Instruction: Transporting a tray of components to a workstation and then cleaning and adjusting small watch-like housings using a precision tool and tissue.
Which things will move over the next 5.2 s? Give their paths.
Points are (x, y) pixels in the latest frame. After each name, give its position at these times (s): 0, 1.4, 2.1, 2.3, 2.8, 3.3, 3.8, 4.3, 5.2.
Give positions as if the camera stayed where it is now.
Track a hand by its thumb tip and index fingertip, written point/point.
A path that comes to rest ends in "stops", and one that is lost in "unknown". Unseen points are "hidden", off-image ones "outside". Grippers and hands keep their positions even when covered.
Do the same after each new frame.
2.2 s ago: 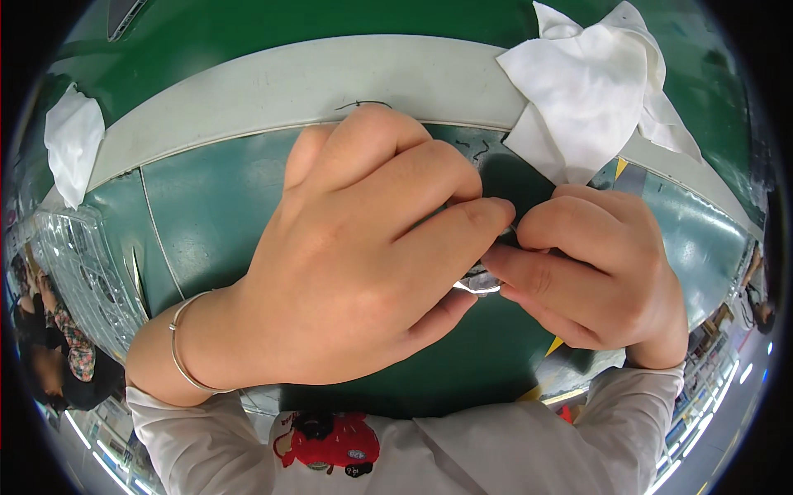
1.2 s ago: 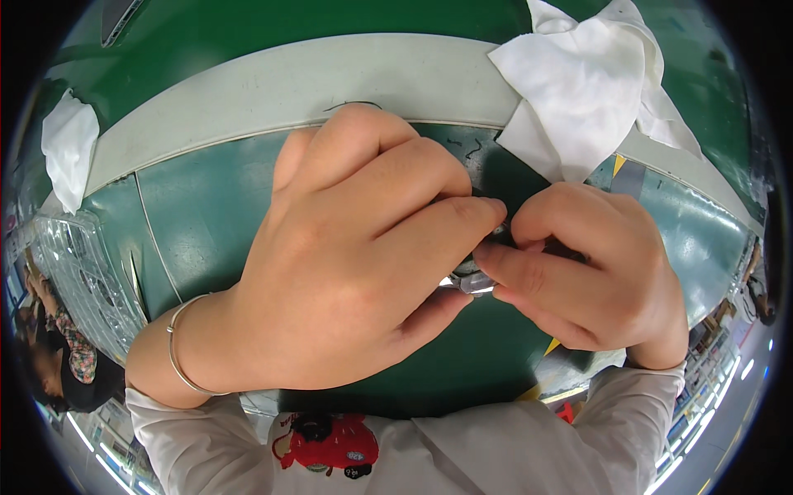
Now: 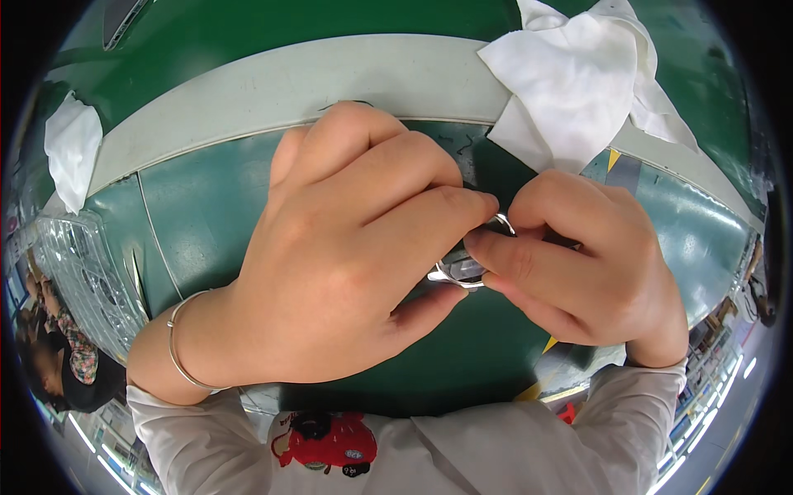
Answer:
silver watch case: (475, 250) (479, 253) (471, 254) (472, 255) (467, 273) (434, 292) (436, 283) (452, 245) (483, 240)
metal blade tool: (533, 247) (539, 253) (529, 255) (531, 256) (520, 292) (493, 287) (496, 279) (505, 268) (542, 272)
left hand: (421, 279)/(464, 210) (427, 279)/(470, 211) (424, 278)/(467, 212) (427, 276)/(469, 212) (430, 288)/(484, 209) (433, 289)/(475, 224) (421, 284)/(484, 209) (418, 275)/(479, 189) (441, 275)/(497, 197)
right hand: (500, 265)/(491, 242) (508, 263)/(501, 250) (502, 264)/(497, 249) (497, 269)/(494, 241) (498, 295)/(468, 261) (478, 299)/(452, 270) (479, 290)/(465, 263) (495, 290)/(477, 263) (552, 298)/(534, 285)

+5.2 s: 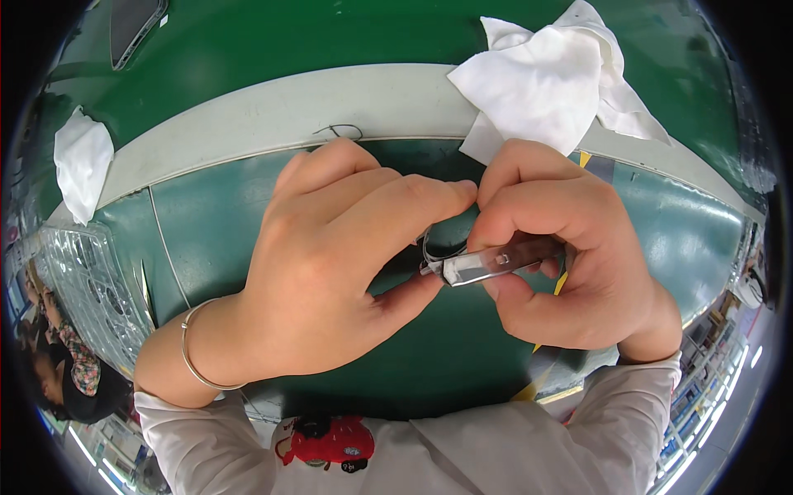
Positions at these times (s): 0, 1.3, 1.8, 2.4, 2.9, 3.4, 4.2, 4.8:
silver watch case: (446, 236) (493, 308) (440, 254) (444, 241) stops
metal blade tool: (498, 260) (540, 179) (551, 240) (511, 238) (505, 237) (506, 238) (504, 239) (495, 246)
left hand: (415, 269)/(452, 199) (443, 317)/(468, 284) (411, 294)/(430, 215) (415, 269)/(438, 200) (408, 265)/(434, 197) (409, 265)/(434, 199) (408, 262)/(436, 199) (402, 261)/(435, 199)
right hand: (511, 284)/(489, 270) (492, 207)/(516, 209) (573, 182)/(512, 154) (475, 262)/(449, 247) (466, 260)/(447, 240) (468, 258)/(449, 242) (463, 254)/(457, 245) (470, 259)/(464, 249)

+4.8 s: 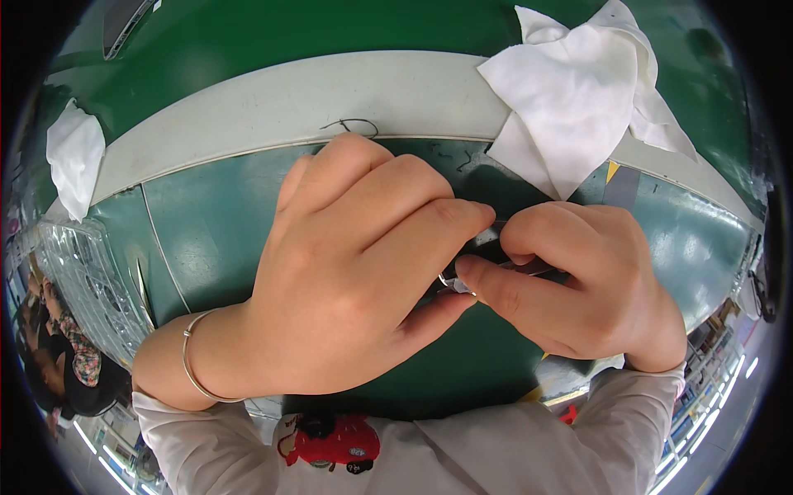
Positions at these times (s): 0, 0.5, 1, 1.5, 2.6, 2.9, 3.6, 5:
right hand: (493, 279)/(490, 271) (495, 279)/(489, 272) (494, 274)/(481, 264) (492, 278)/(480, 272) (491, 272)/(473, 262) (494, 278)/(480, 271) (492, 279)/(478, 270) (488, 269)/(478, 260)

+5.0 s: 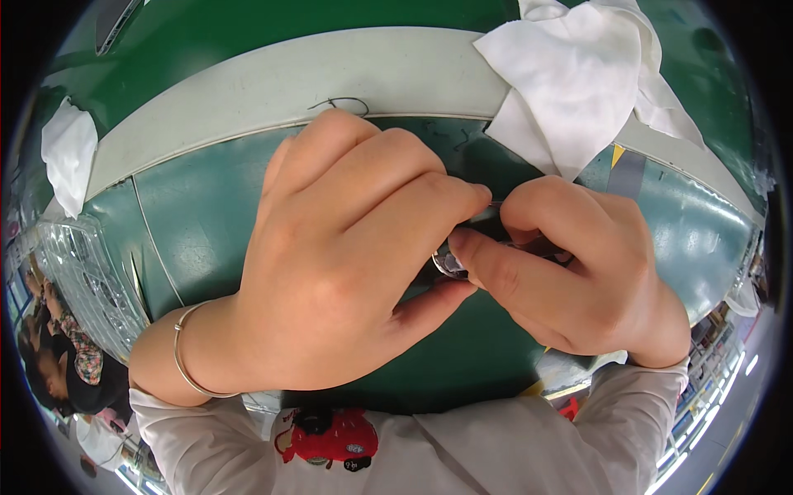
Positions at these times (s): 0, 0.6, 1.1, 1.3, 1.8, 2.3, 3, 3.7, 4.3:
silver watch case: (465, 243) (463, 244) (465, 237) (472, 248) (479, 379) (491, 433) stops
metal blade tool: (523, 250) (525, 251) (522, 248) (519, 261) (490, 386) (485, 428) stops
left hand: (419, 259)/(460, 199) (416, 262)/(455, 204) (421, 255)/(460, 198) (426, 270)/(460, 212) (447, 386)/(476, 370) (455, 427)/(500, 431) (456, 435)/(504, 438) (459, 430)/(510, 436) (450, 431)/(491, 438)
right hand: (489, 255)/(479, 245) (488, 256)/(480, 247) (491, 252)/(475, 242) (499, 266)/(484, 245) (509, 387)/(499, 386) (503, 422)/(507, 429) (514, 422)/(514, 432) (515, 421)/(517, 429) (511, 424)/(510, 431)

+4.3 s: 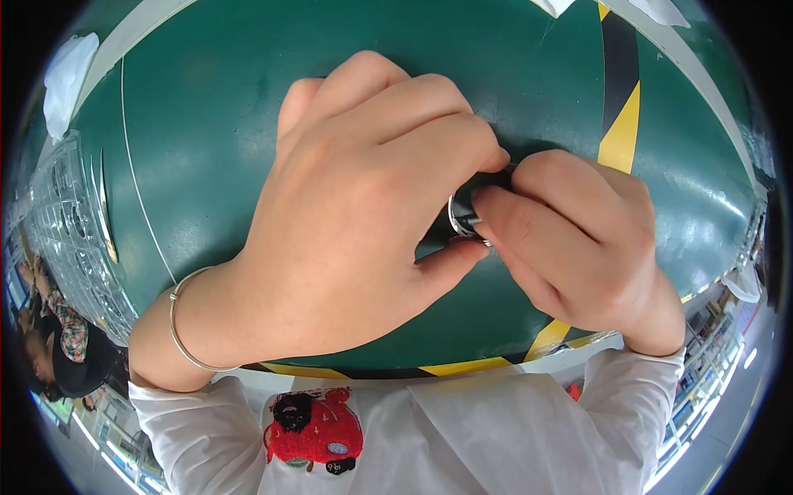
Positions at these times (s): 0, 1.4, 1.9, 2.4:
silver watch case: (478, 207) (467, 203) (459, 226) (453, 199)
metal blade tool: (473, 220) (475, 224) (513, 220) (477, 200)
left hand: (433, 225)/(469, 174) (439, 233)/(457, 157) (419, 273)/(451, 186) (422, 247)/(445, 152)
right hand: (506, 230)/(498, 203) (491, 236)/(482, 201) (515, 216)/(514, 192) (497, 200)/(491, 179)

